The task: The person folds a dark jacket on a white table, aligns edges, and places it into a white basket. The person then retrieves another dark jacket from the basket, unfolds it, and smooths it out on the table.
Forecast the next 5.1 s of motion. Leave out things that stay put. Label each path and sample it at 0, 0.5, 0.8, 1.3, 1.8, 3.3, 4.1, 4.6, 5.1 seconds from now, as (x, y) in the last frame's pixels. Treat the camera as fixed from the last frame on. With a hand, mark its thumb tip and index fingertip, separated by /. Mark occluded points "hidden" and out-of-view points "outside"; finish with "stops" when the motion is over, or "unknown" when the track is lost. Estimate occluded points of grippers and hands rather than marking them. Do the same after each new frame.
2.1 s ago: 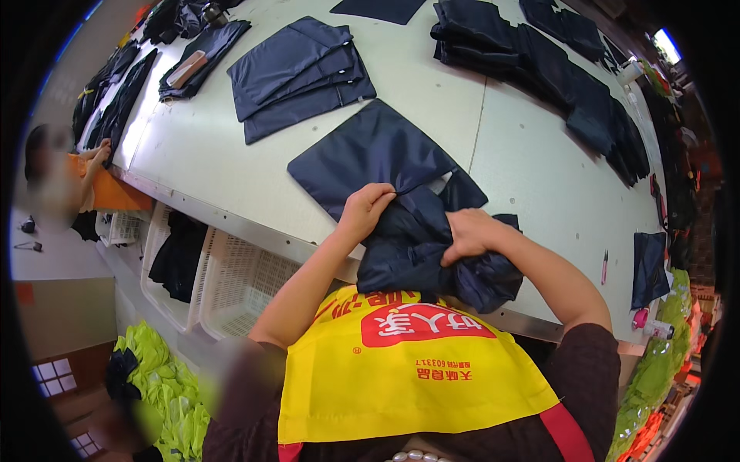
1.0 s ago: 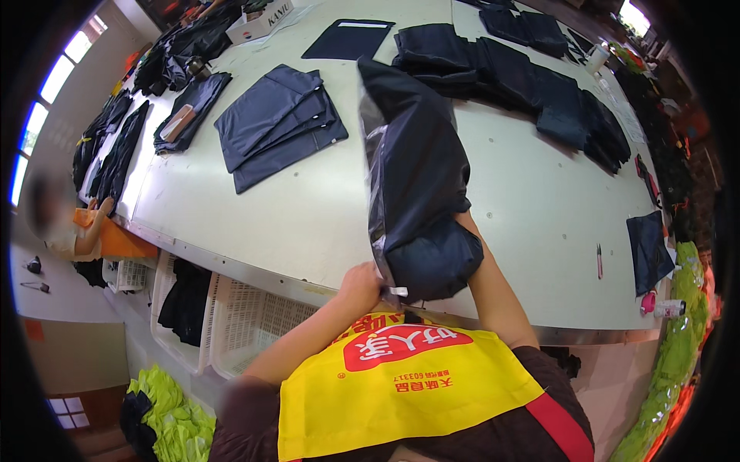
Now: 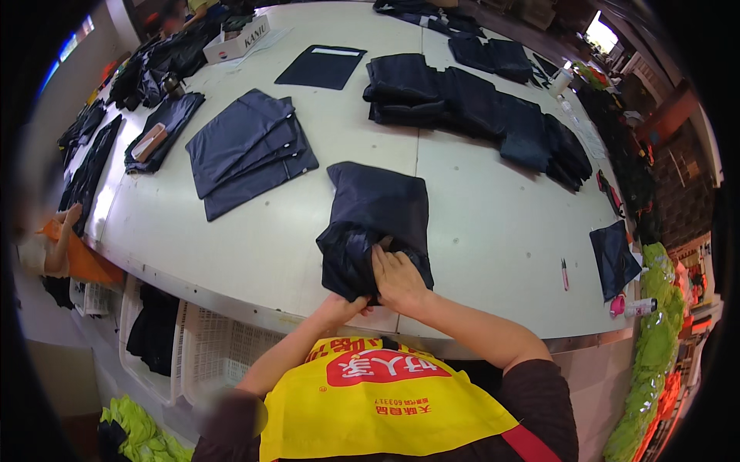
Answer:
folded dark navy jacket: (356, 261) (352, 265) (354, 277) (407, 259) (415, 241) (354, 283) (342, 242) (341, 271) (325, 275)
navy zip pouch with printed front: (379, 208) (355, 207) (351, 201) (362, 208) (346, 209) (359, 226) (364, 207) (356, 225) (345, 227)
left hand: (367, 297)/(371, 295) (372, 304)/(372, 313) (351, 235)/(346, 223) (375, 242)/(374, 239) (387, 234)/(374, 236) (330, 279)/(324, 267) (351, 278)/(347, 271) (331, 297)/(327, 290) (396, 303)/(391, 299)
right hand: (379, 284)/(373, 250) (378, 267)/(362, 254) (367, 278)/(353, 252) (346, 265)/(344, 249) (345, 254)/(343, 234) (388, 297)/(368, 260) (377, 261)/(357, 224) (373, 279)/(342, 270) (361, 280)/(328, 276)

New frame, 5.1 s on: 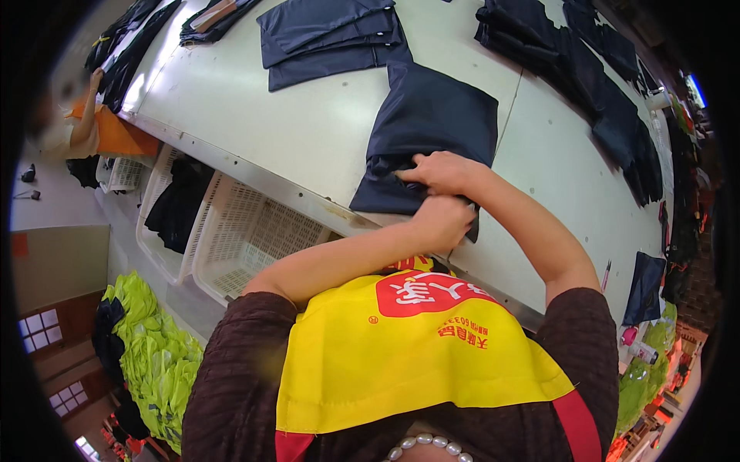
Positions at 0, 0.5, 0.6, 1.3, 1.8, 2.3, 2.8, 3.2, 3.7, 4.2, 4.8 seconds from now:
folded dark navy jacket: (393, 173) (412, 189) (406, 187) (427, 194) (443, 200) hidden hidden hidden hidden hidden hidden
navy zip pouch with printed front: (432, 129) (438, 140) (435, 138) (440, 142) (442, 149) (436, 149) (438, 148) (441, 149) (439, 149) (440, 150) (432, 159)
left hand: (461, 229)/(456, 222) (394, 219)/(392, 206) (389, 217)/(386, 207) (389, 214)/(384, 197) (416, 220)/(405, 203) (390, 199)/(378, 184) (434, 198)/(430, 191) (440, 186)/(432, 180) (443, 187)/(433, 182) (420, 169)/(402, 146) (393, 173)/(390, 167)
right hand: (430, 191)/(396, 176) (438, 215)/(429, 200) (436, 212)/(425, 200) (398, 176)/(387, 160) (450, 223)/(458, 219) (451, 218)/(462, 212) (465, 199)/(465, 193) (485, 190)/(488, 185) (491, 199)/(497, 204) (484, 191)/(489, 197) (483, 190)/(488, 199)

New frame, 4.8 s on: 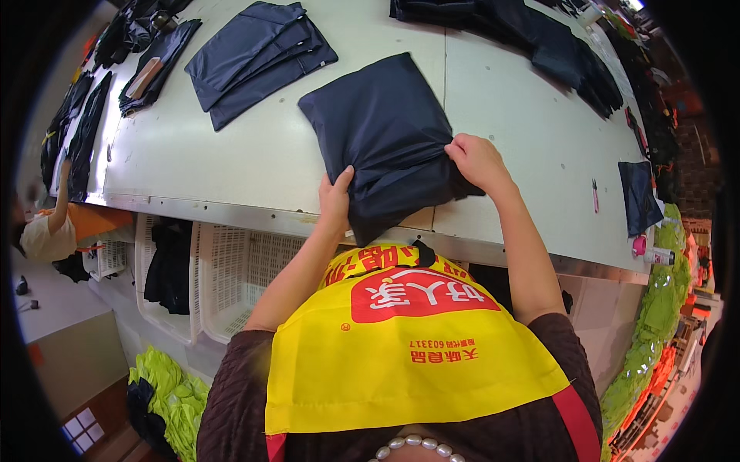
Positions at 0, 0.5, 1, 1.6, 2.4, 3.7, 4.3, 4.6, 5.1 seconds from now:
navy zip pouch with printed front: (385, 141) (394, 145) (394, 136) (389, 146) (393, 178) (237, 247) stops
white plastic basket: (240, 275) (240, 275) (240, 275) (240, 275) (240, 275) (240, 275) (271, 265) (265, 283) (246, 290)
left hand: (351, 166)/(348, 163) (385, 165)/(373, 145) (447, 161)/(442, 155) (341, 183)/(334, 185) (353, 217)/(315, 209) (252, 282)/(253, 295) (330, 314)/(317, 303) (323, 343)/(310, 337) (301, 301)/(299, 290)
right hand: (440, 151)/(449, 158) (453, 157)/(457, 164) (459, 154)/(459, 156) (440, 171)/(448, 186) (409, 170)/(402, 135) (261, 206)/(259, 187) (338, 201)/(347, 189) (327, 248)/(333, 234) (358, 271)/(363, 263)

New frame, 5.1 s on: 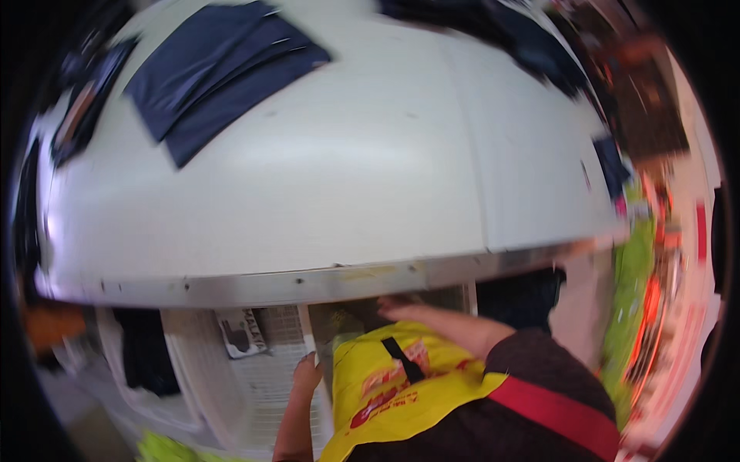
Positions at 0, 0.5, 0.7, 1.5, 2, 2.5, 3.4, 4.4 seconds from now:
white plastic basket: (249, 370) (301, 325) stops
loose dark navy hooded jacket: (520, 298) (520, 298) (520, 298) (529, 323) (623, 323) (593, 395) (617, 294) (607, 368)
left hand: (323, 366)/(314, 353) (486, 313)/(498, 303) (549, 277)/(564, 252) (558, 268)/(569, 227) (554, 280)/(553, 276) (549, 311)/(544, 312) (604, 245)/(594, 246) (576, 455)/(585, 421)
right hand: (381, 315)/(381, 304) (456, 355)/(455, 355) (464, 337)/(462, 337) (509, 309)/(508, 305) (626, 366)/(616, 370) (635, 436)/(631, 431) (666, 313)/(667, 298) (674, 360)/(679, 342)

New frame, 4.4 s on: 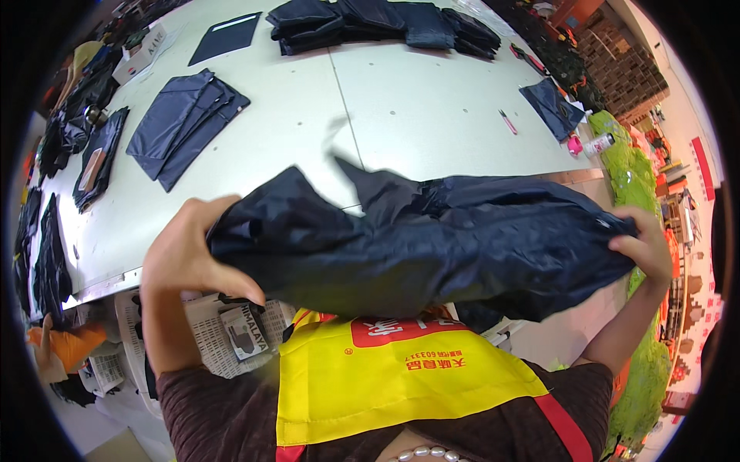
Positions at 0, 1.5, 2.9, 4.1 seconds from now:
loose dark navy hooded jacket: (422, 245) (381, 88) (361, 109) (370, 114)
left hand: (264, 259)/(254, 224) (368, 140)/(362, 126) (389, 149)/(387, 150) (364, 181)/(348, 188)
right hand: (613, 244)/(611, 219) (406, 74)/(408, 76) (357, 179)/(348, 176) (447, 88)/(443, 94)

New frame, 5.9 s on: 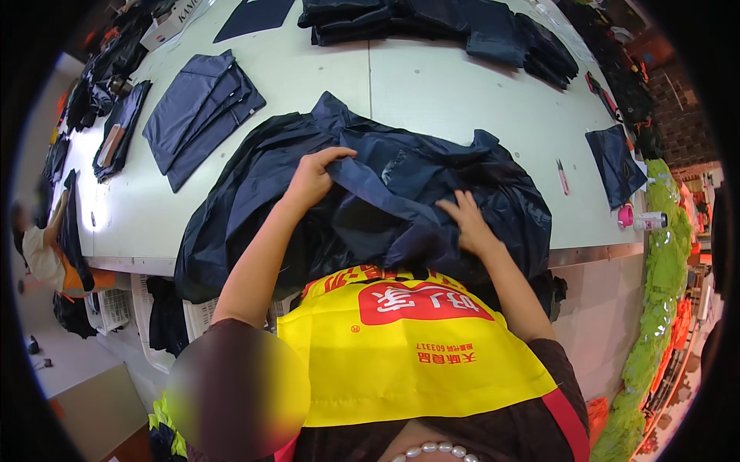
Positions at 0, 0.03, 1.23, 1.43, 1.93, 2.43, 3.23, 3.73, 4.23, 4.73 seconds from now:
loose dark navy hooded jacket: (370, 202) (371, 202) (375, 199) (376, 200) (377, 204) (404, 204) (410, 185) (392, 187) (402, 186) (421, 182)
left hand: (342, 174)/(351, 153) (337, 175)/(346, 155) (403, 244)/(408, 217) (396, 266)/(398, 261) (400, 230)/(398, 200) (403, 194)/(402, 157) (436, 220)/(445, 188) (432, 216)/(439, 195) (488, 155)/(475, 147) (473, 135)/(471, 136)
right hand: (458, 241)/(443, 208) (459, 232)/(445, 201) (475, 209)/(481, 204) (461, 197)/(469, 200) (477, 191)/(493, 199) (456, 168)/(469, 147) (527, 155)/(523, 154) (536, 156)/(529, 153) (486, 166)/(490, 159) (477, 130)/(476, 125)

